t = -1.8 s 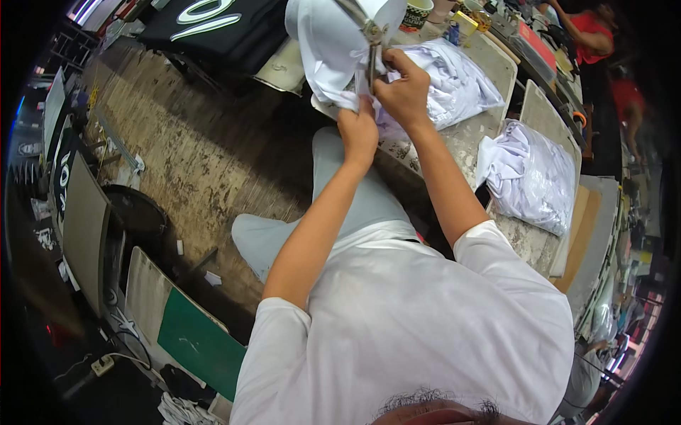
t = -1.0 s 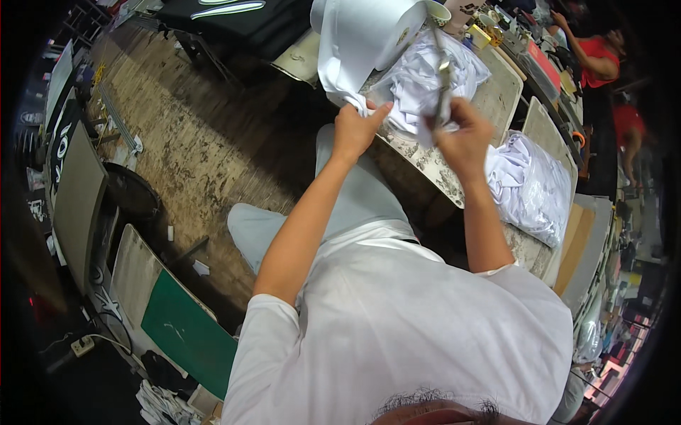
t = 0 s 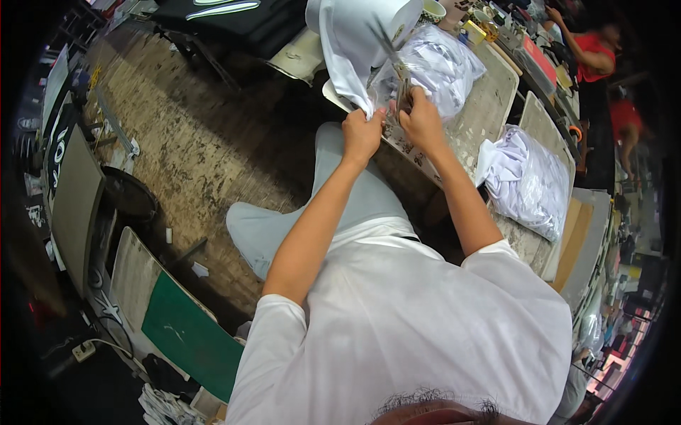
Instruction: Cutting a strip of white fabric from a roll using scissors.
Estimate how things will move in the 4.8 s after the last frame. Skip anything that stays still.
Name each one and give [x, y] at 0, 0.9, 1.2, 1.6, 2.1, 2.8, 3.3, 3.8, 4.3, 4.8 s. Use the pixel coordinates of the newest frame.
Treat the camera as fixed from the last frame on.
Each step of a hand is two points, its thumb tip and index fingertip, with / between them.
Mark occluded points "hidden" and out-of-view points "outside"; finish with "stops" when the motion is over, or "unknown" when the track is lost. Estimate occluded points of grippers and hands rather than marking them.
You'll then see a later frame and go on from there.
large metal scissors: [401, 69] [415, 70] [418, 3] outside outside outside outside outside [324, 3] [308, 4]
roll of white fabric: [362, 21] [368, 27] [370, 17] [343, 22] [313, 43] [351, 16] [302, 48] [357, 10] [361, 7] [311, 33]
left hand: [381, 106]/[379, 121] [306, 121]/[311, 128] [237, 138]/[246, 138] [162, 194]/[167, 181] [299, 60]/[313, 93] [241, 143]/[242, 144] [270, 106]/[279, 105] [344, 10]/[338, 28] [237, 198]/[235, 197] [306, 47]/[315, 65]
right hand: [398, 101]/[410, 92] [402, 130]/[416, 118] [398, 28]/[415, 13] [372, 32]/[401, 8] [365, 18]/[381, 16] outside [349, 30]/[383, 17] outside [337, 37]/[357, 12] [331, 38]/[353, 12]

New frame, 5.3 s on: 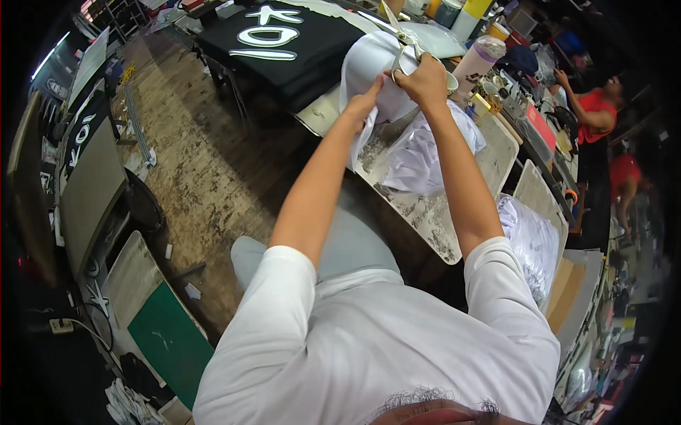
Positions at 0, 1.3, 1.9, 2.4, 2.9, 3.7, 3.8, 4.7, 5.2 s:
large metal scissors: [405, 38] [401, 62] [412, 34] [396, 46] [393, 53] [373, 52] [370, 54] [397, 40] [380, 41]
roll of white fabric: [378, 74] [353, 97] [375, 77] [372, 85] [352, 98] [337, 108] [334, 109] [384, 89] [365, 91]
left hand: [378, 71]/[376, 95] [234, 213]/[234, 206] [371, 72]/[372, 97] [346, 133]/[345, 147] [249, 240]/[242, 238] [293, 140]/[302, 157] [299, 133]/[307, 154] [361, 132]/[351, 130] [274, 222]/[264, 212]
right hand: [391, 68]/[422, 62] [392, 106]/[412, 97] [397, 57]/[428, 55] [390, 84]/[421, 72] [376, 73]/[404, 63] [364, 87]/[394, 73] [362, 86]/[391, 77] [385, 70]/[419, 53] [379, 75]/[407, 58]

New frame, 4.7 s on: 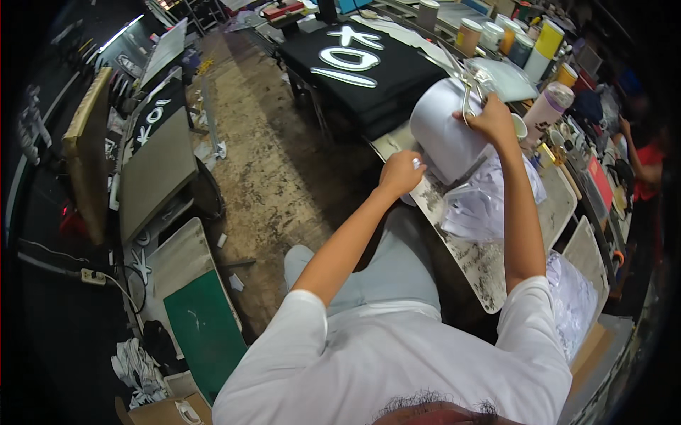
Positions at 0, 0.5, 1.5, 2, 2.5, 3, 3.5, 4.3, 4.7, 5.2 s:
large metal scissors: [467, 79] [451, 79] [475, 80] [481, 69] [472, 77] [464, 77] [357, 243] [358, 214] [319, 237] [309, 215]
roll of white fabric: [452, 127] [434, 127] [446, 127] [460, 120] [447, 127] [440, 129] [457, 122] [448, 126] [443, 132] [442, 129]
left hand: [427, 167]/[417, 164] [330, 238]/[323, 227] [436, 121]/[441, 138] [457, 174]/[447, 164] [297, 222]/[288, 216] [278, 239]/[289, 239] [289, 255]/[286, 247] [271, 272]/[271, 255] [288, 277]/[294, 274] [281, 261]/[273, 242]
right hand: [454, 110]/[487, 94] [449, 114]/[476, 99] [462, 98]/[486, 108] [464, 89]/[498, 95] [447, 93]/[488, 88] [450, 115]/[476, 108] [377, 276]/[372, 267] [363, 250]/[375, 248] [321, 267]/[320, 248] [326, 255]/[329, 239]

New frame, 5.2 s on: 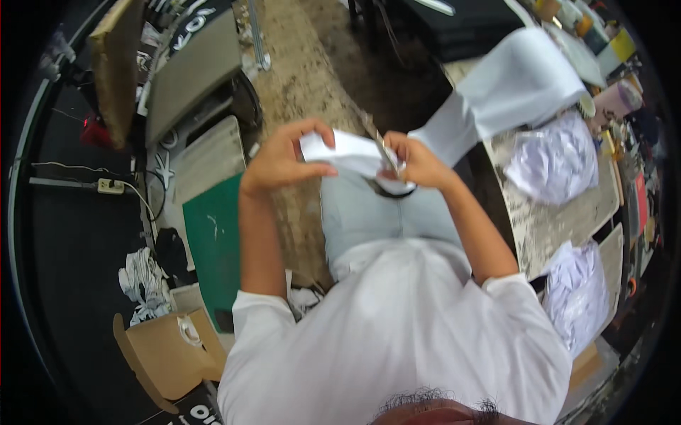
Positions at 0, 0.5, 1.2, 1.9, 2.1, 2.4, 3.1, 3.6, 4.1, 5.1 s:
large metal scissors: [370, 127] [411, 109] [441, 112] [363, 126] [378, 106] [380, 107] [391, 79] [377, 80] [327, 110] [329, 103]
roll of white fabric: [532, 74] [531, 86] [528, 91] [522, 88] [518, 85] [517, 84] [517, 82] [522, 84] stops
left hand: [334, 169]/[330, 146] [326, 154]/[318, 141] [346, 149]/[347, 141] [368, 157]/[360, 139] [364, 160]/[358, 143] [357, 150]/[353, 137] [365, 153]/[360, 151] [361, 149]/[355, 144] [348, 158]/[346, 150] [342, 158]/[337, 152]
right hand: [380, 175]/[387, 158] [419, 153]/[426, 145] [448, 153]/[453, 148] [378, 161]/[386, 150] [379, 155]/[386, 147] [384, 154]/[392, 148] [393, 130]/[400, 129] [385, 129]/[386, 115] [378, 132]/[365, 122] [387, 130]/[382, 117]

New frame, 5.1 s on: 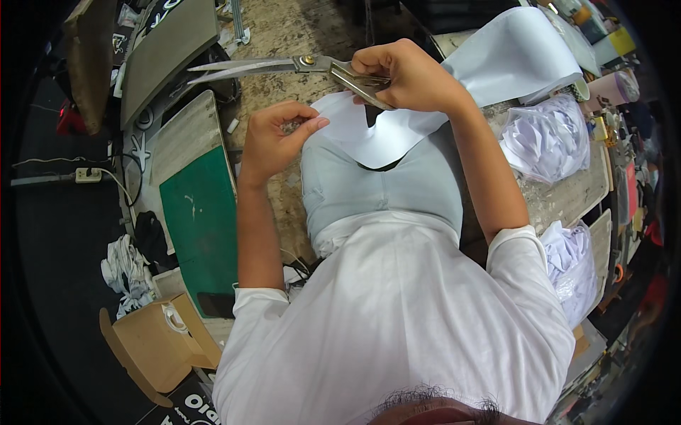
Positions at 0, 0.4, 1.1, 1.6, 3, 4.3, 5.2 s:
large metal scissors: [309, 63] [294, 61] [289, 76] [295, 52] [349, 93] [330, 24] [384, 22]
roll of white fabric: [525, 53] [524, 53] [524, 53] [526, 54] [531, 60] [542, 60] [534, 57]
left hand: [322, 121]/[317, 114] [320, 109]/[314, 105] [342, 119]/[338, 106] [322, 87]/[316, 84] [256, 90]/[260, 82] [231, 50]/[256, 63] [315, 125]/[316, 100]
right hand: [372, 92]/[367, 77] [373, 84]/[357, 61] [374, 88]/[351, 68] [378, 66]/[356, 45] [358, 122]/[356, 108] [330, 97]/[345, 79] [397, 88]/[408, 73]

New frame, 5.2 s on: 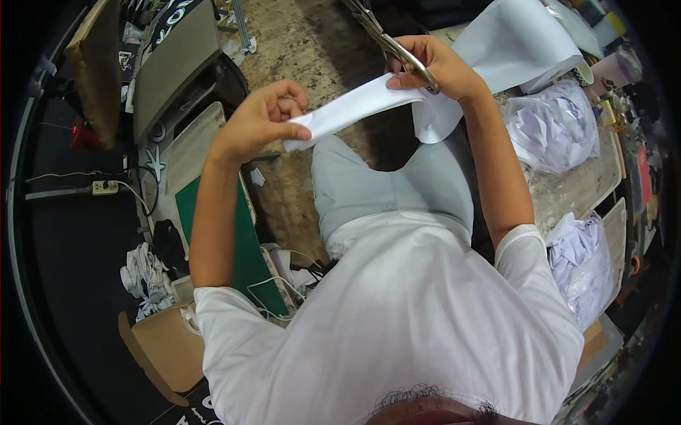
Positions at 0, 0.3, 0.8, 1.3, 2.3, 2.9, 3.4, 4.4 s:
large metal scissors: [370, 23] [361, 42] [361, 62] [357, 49] [416, 130] [392, 174] [384, 166] [376, 161]
roll of white fabric: [524, 40] [522, 42] [519, 43] [516, 41] [516, 44] [511, 43] [507, 41] [504, 37]
left hand: [312, 131]/[312, 107] [343, 169]/[362, 139] [365, 150]/[374, 116] [343, 168]/[350, 122] [329, 162]/[349, 129] [336, 167]/[347, 120] [343, 168]/[354, 124] [348, 163]/[354, 132]
right hand: [389, 87]/[399, 72] [391, 100]/[399, 85] [402, 123]/[399, 98] [381, 103]/[388, 91] [454, 176]/[443, 161] [431, 192]/[413, 204] [420, 174]/[407, 196] [403, 197]/[412, 197]

